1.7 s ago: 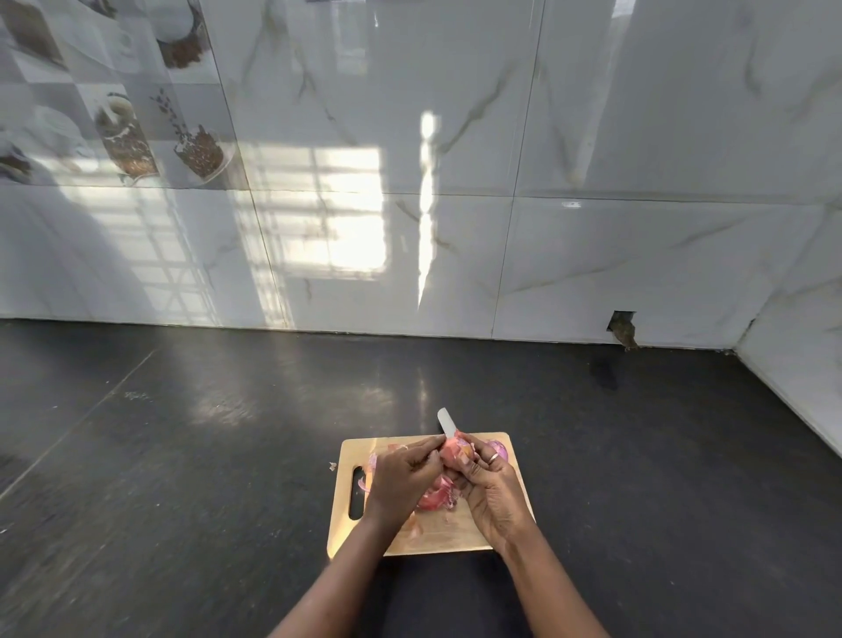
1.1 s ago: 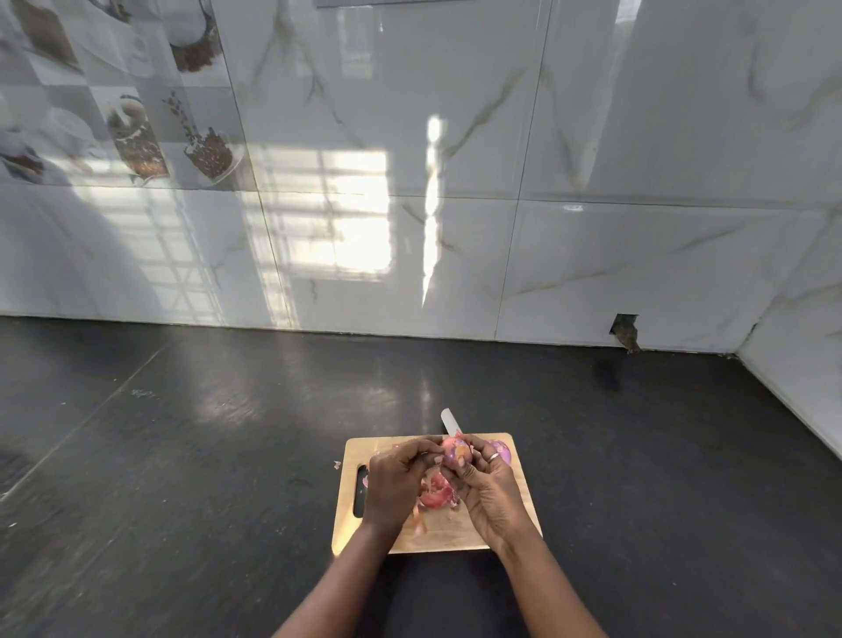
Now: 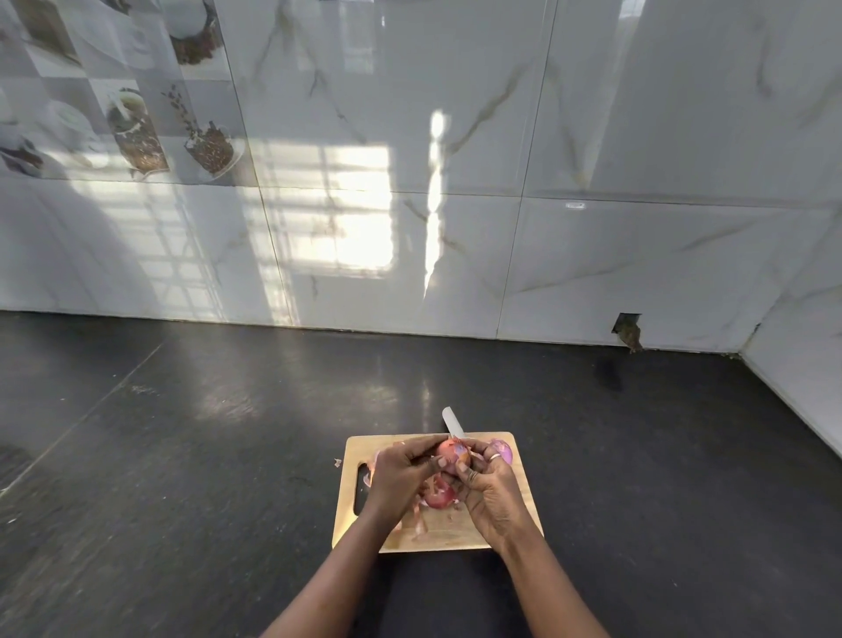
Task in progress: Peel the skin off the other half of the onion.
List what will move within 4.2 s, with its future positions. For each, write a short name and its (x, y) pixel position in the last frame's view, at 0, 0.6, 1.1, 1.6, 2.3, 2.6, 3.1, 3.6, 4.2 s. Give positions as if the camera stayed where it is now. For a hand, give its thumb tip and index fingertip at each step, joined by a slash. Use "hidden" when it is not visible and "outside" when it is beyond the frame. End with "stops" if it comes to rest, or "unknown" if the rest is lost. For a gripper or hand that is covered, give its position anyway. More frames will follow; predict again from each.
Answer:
left hand: (448, 461)/(452, 437) (429, 436)/(428, 423) (417, 436)/(422, 423) (417, 447)/(419, 430) (440, 455)/(443, 439) (430, 440)/(431, 439) (404, 451)/(417, 428) (453, 461)/(442, 443) (422, 458)/(427, 453)
right hand: (452, 462)/(455, 442) (466, 453)/(455, 436) (470, 443)/(454, 438) (468, 437)/(456, 441) (465, 444)/(453, 441) (462, 446)/(449, 443) (443, 458)/(440, 434) (435, 480)/(443, 433) (431, 488)/(439, 441)

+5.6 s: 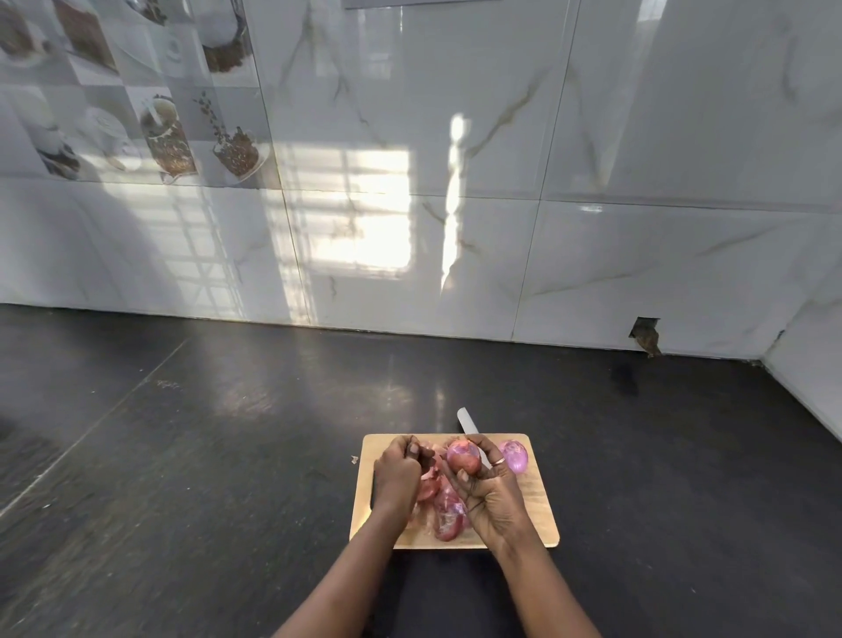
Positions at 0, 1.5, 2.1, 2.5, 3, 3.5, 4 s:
left hand: (412, 449)/(428, 455) (448, 453)/(448, 438) (429, 441)/(435, 446) (431, 454)/(432, 451) (450, 458)/(444, 442) (446, 460)/(447, 447) (433, 461)/(438, 458)
right hand: (447, 485)/(458, 440) (451, 471)/(454, 432) (458, 459)/(457, 435) (466, 458)/(463, 440) (462, 464)/(464, 441) (464, 470)/(470, 444) (472, 465)/(467, 440)

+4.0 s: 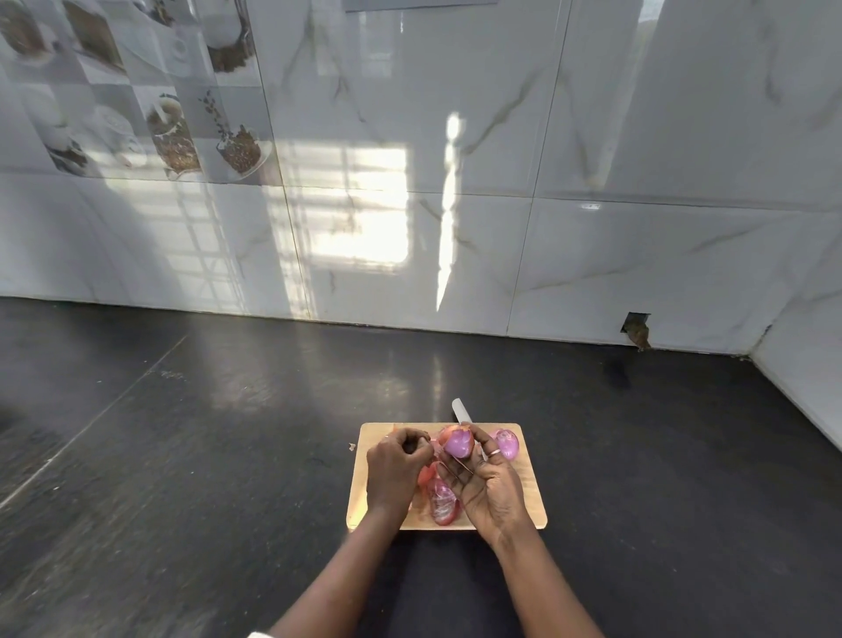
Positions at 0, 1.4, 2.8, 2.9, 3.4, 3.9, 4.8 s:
left hand: (427, 446)/(431, 443) (434, 440)/(435, 427) (415, 427)/(420, 429) (413, 427)/(417, 429) (411, 426)/(429, 424) (395, 425)/(412, 423) (402, 429)/(412, 423)
right hand: (464, 450)/(460, 426) (447, 442)/(447, 421) (469, 426)/(451, 416) (469, 424)/(449, 418) (450, 432)/(441, 426) (449, 447)/(447, 436) (462, 435)/(445, 433)

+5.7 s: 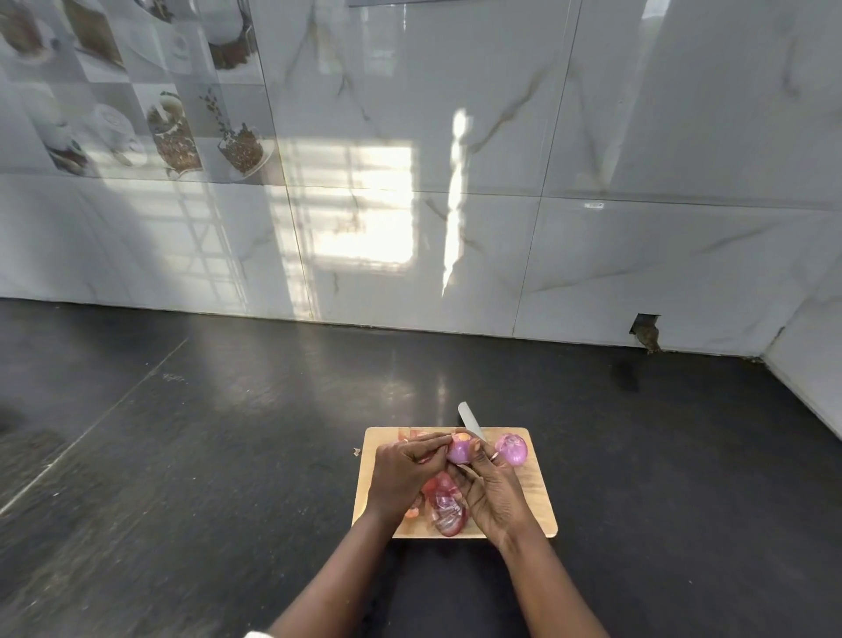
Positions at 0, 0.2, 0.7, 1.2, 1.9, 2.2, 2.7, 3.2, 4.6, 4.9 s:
left hand: (446, 449)/(448, 434) (452, 450)/(448, 430) (439, 454)/(441, 435) (438, 448)/(440, 438) (432, 442)/(439, 439) (414, 433)/(419, 431) (398, 429)/(410, 420) (432, 438)/(443, 431) (421, 442)/(431, 436) (428, 442)/(436, 433)
right hand: (458, 448)/(449, 437) (453, 442)/(445, 426) (454, 446)/(445, 439) (453, 444)/(449, 424) (460, 445)/(451, 424) (470, 442)/(457, 424) (466, 439)/(458, 422) (463, 440)/(463, 425) (476, 431)/(465, 423) (479, 435)/(460, 424)

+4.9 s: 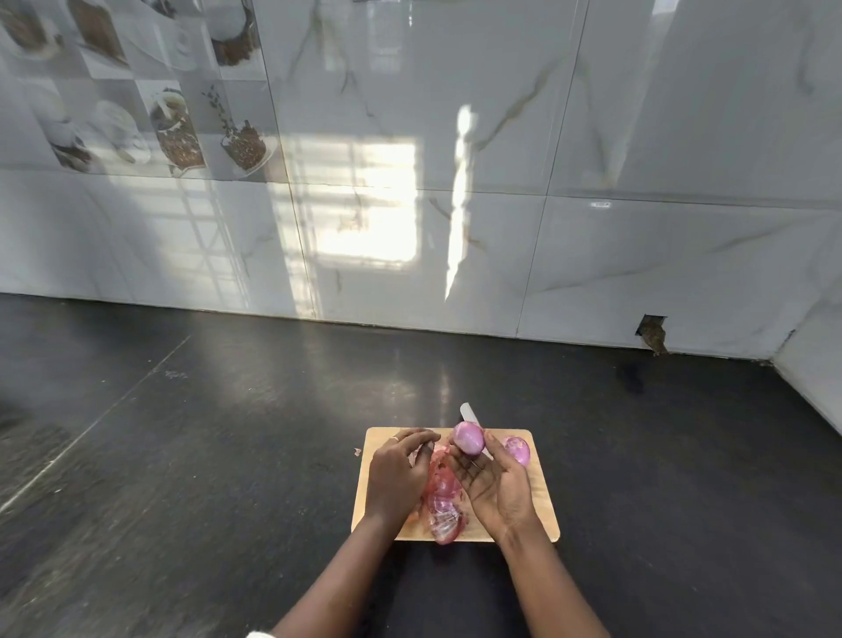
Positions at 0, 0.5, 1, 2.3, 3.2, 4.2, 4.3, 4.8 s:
left hand: (429, 443)/(437, 435) (447, 449)/(449, 431) (443, 443)/(443, 429) (460, 446)/(461, 433) (455, 441)/(457, 426) (456, 440)/(456, 424) (456, 439)/(456, 424) (462, 437)/(462, 434)
right hand: (481, 437)/(462, 426) (454, 452)/(457, 433) (452, 443)/(462, 421) (469, 426)/(456, 435) stops

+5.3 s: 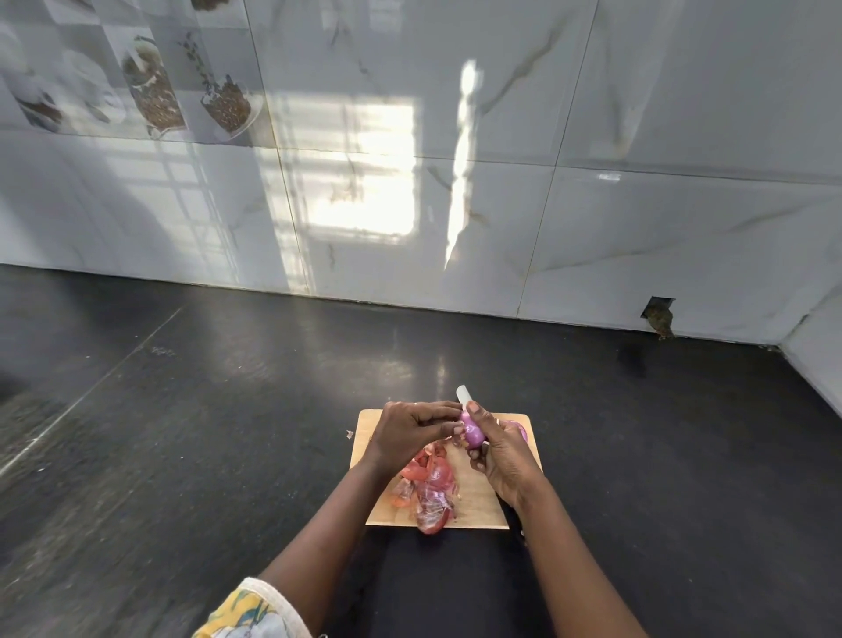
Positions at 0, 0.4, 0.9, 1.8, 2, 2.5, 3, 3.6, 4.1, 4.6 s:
red onion half: (471, 429) (469, 432) (468, 432) (460, 419) (463, 418) (458, 420) (455, 422) (461, 412) (473, 400) (471, 407)
left hand: (459, 426)/(459, 405) (452, 425)/(455, 411) (454, 428)/(459, 416) (443, 415)/(446, 408) (450, 416)/(450, 405) (444, 415)/(450, 409) (420, 413)/(434, 404) (423, 403)/(429, 399) (433, 407)/(438, 398) (454, 415)/(453, 396)
right hand: (466, 405)/(455, 419) (462, 408)/(456, 427) (462, 410)/(457, 427) (459, 418)/(459, 395) (460, 414)/(461, 394) (450, 418)/(453, 401) (454, 423)/(455, 406) (466, 409)/(466, 390) (485, 398)/(475, 385) (472, 411)/(473, 392)

